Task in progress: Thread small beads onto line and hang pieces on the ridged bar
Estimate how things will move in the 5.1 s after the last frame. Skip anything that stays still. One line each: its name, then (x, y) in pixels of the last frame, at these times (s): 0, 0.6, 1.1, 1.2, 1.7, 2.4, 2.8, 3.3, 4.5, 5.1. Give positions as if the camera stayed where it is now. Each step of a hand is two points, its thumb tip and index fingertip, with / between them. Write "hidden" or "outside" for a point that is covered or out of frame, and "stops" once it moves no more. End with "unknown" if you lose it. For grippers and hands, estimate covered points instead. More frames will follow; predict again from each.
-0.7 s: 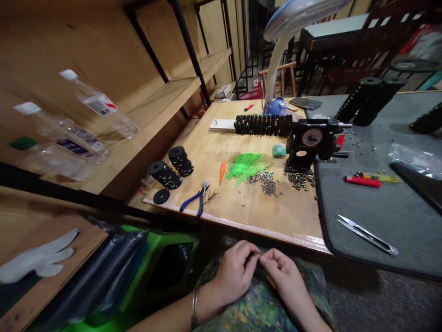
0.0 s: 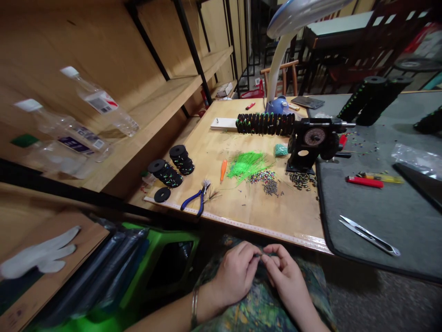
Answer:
left hand: (254, 256)/(261, 260) (257, 259)/(262, 260) (259, 257)/(261, 260) (259, 256)/(261, 259) (258, 258)/(261, 261) (261, 261)/(264, 264) (261, 260)/(264, 263) (261, 259)/(264, 263) (256, 246)/(252, 251) (252, 242)/(248, 245)
right hand: (263, 253)/(264, 255) (264, 252)/(265, 258) (268, 247)/(263, 251) (269, 247)/(262, 250) (265, 253)/(264, 257) (270, 247)/(271, 256) (275, 247)/(275, 254) (275, 245)/(276, 252) (282, 243)/(273, 243) (281, 248)/(273, 246)

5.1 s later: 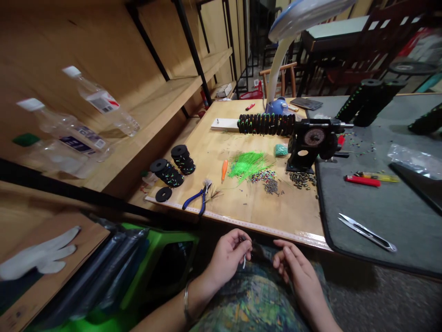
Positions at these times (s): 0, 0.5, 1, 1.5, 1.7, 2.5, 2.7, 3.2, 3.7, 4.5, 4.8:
white-tipped wire bundle with small beads: (244, 259) (240, 261) (253, 279) (274, 275) (270, 271) (259, 255) (255, 263) hidden hidden hidden hidden
left hand: (254, 240)/(250, 243) (248, 241)/(245, 243) (269, 265)/(263, 266) (295, 268)/(288, 268) (295, 256)/(286, 256) (271, 241)/(264, 242) (266, 246)/(260, 249) (261, 249)/(259, 253) (258, 250)/(260, 253) (261, 256)/(266, 260) (262, 255)/(268, 260)
right hand: (283, 245)/(274, 244) (296, 250)/(279, 245) (315, 255)/(277, 241) (301, 252)/(265, 246) (297, 251)/(261, 246) (275, 256)/(275, 265) (277, 256)/(278, 266) (273, 268)/(275, 279) (270, 267)/(273, 279) (268, 260)/(269, 253) (270, 259)/(264, 255)

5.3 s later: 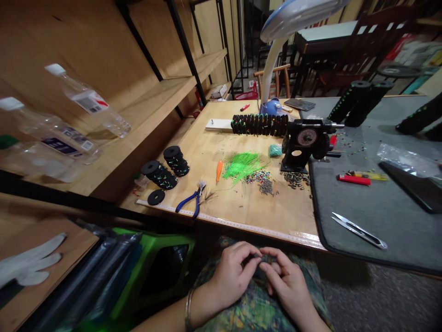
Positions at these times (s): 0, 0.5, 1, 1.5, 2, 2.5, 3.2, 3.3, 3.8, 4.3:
white-tipped wire bundle with small beads: hidden hidden hidden hidden (260, 266) (260, 263) (253, 256) (252, 255) (248, 250) (248, 249)
left hand: (257, 257)/(262, 259) (258, 257)/(265, 260) (259, 258)/(266, 262) (262, 253)/(267, 258) (267, 250)/(266, 254) (268, 245)/(265, 249) (261, 248)/(262, 253) (260, 248)/(262, 253) (260, 251)/(260, 249) (262, 257)/(259, 247)
right hand: (261, 261)/(258, 255) (265, 257)/(258, 253) (265, 252)/(262, 254) (267, 246)/(266, 250) (268, 244)/(266, 248) (268, 243)/(267, 249) (265, 252)/(261, 253) (264, 252)/(262, 255) (268, 244)/(268, 249) (269, 243)/(268, 250)

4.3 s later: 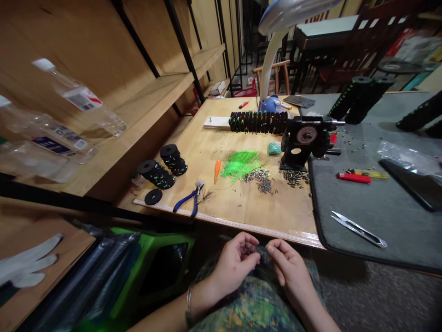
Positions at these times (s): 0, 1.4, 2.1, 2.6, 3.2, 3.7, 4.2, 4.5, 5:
white-tipped wire bundle with small beads: (247, 249) (245, 253) (227, 248) (199, 246) (160, 261) (205, 250) (231, 250) (232, 234) (236, 240)
left hand: (261, 257)/(258, 246) (256, 252)/(259, 253) (246, 249)/(244, 255) (219, 235)/(216, 244) (185, 255)/(190, 255) (237, 250)/(232, 263) (248, 250)/(248, 257) (249, 236)/(247, 242) (250, 238)/(251, 246)
right hand: (268, 243)/(267, 250) (260, 253)/(261, 259) (264, 252)/(264, 262) (264, 249)/(258, 250) (266, 213)/(261, 214) (286, 218)/(275, 209) (253, 260)/(254, 269) (266, 249)/(264, 257) (271, 252)/(267, 233)

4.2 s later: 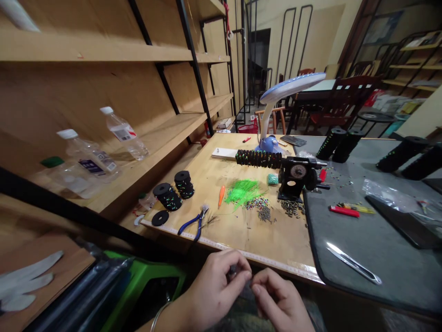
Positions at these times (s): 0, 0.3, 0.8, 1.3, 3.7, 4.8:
white-tipped wire bundle with small beads: (233, 273) (233, 258) (237, 265) (235, 251) (234, 231) (234, 231)
left hand: (248, 273)/(248, 281) (249, 261)/(248, 267) (250, 263)/(250, 272) (250, 243)/(246, 241) (239, 259)/(234, 263) (260, 286)/(248, 293)
right hand: (252, 284)/(253, 298) (265, 276)/(263, 286) (269, 278)/(266, 259) (270, 263)/(267, 275) (267, 269)/(264, 281) (261, 277)/(261, 291)

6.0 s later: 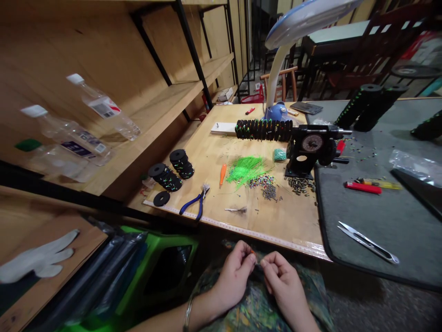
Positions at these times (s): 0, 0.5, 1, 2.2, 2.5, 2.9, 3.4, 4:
small black and orange tackle piece: (254, 255) (258, 259) (259, 258) hidden hidden (265, 264) (253, 266) hidden
left hand: (258, 252)/(251, 261) (258, 256)/(253, 262) (257, 260)/(254, 266) (273, 293)/(262, 265) (259, 268)/(259, 267) (262, 266)/(261, 268) (247, 247)/(251, 250) (246, 254)/(249, 251)
right hand: (262, 258)/(264, 270) (262, 259)/(264, 269) (262, 258)/(262, 264) (272, 253)/(273, 261) (272, 255)/(272, 263) (268, 257)/(267, 265) (259, 272)/(263, 280) (268, 264)/(269, 275)

